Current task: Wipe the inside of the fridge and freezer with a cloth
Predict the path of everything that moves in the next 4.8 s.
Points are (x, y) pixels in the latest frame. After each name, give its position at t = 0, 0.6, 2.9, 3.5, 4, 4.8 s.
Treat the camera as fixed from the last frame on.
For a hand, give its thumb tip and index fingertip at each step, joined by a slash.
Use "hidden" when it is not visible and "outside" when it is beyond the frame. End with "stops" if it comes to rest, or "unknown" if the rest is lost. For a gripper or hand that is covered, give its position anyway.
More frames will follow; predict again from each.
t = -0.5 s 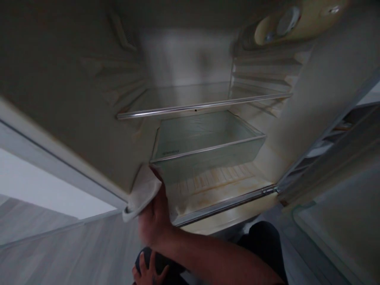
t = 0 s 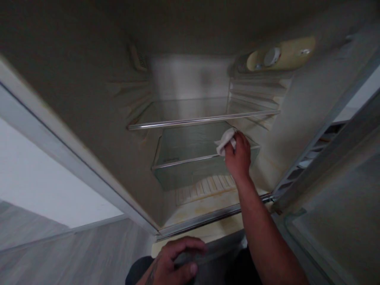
white cloth: (225, 142) (178, 155) (234, 133) (228, 155) (195, 155) (210, 180)
clear green-tinted crisper drawer: (201, 165) (201, 165) (201, 165) (201, 165) (201, 177) (201, 209)
left hand: (195, 268)/(201, 250) (203, 224)/(208, 217) (207, 212)/(209, 203) (204, 185)/(203, 178) unknown
right hand: (228, 146)/(230, 137) (155, 158)/(158, 157) (227, 133)/(227, 133) (205, 146)/(206, 144) (194, 156)/(197, 153) (200, 168)/(190, 168)

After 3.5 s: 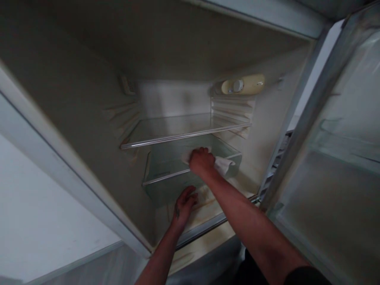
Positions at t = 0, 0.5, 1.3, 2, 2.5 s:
white cloth: (215, 163) (185, 166) (200, 188) (205, 199) (211, 197)
clear green-tinted crisper drawer: (184, 177) (188, 185) (197, 204) (194, 208) (197, 209)
right hand: (193, 157)/(194, 155) (184, 167)/(186, 164) (190, 177)/(181, 178) (200, 186)/(192, 187) (207, 188)/(196, 189)

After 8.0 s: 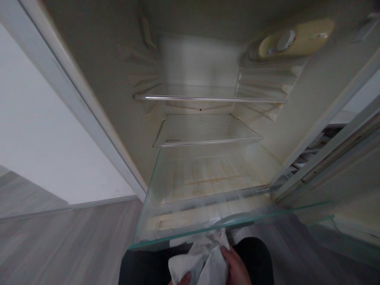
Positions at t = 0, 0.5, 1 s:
white cloth: (202, 261) (191, 259) (197, 261)
right hand: (223, 246)/(215, 245) (208, 254)/(201, 252) (225, 255)/(218, 241)

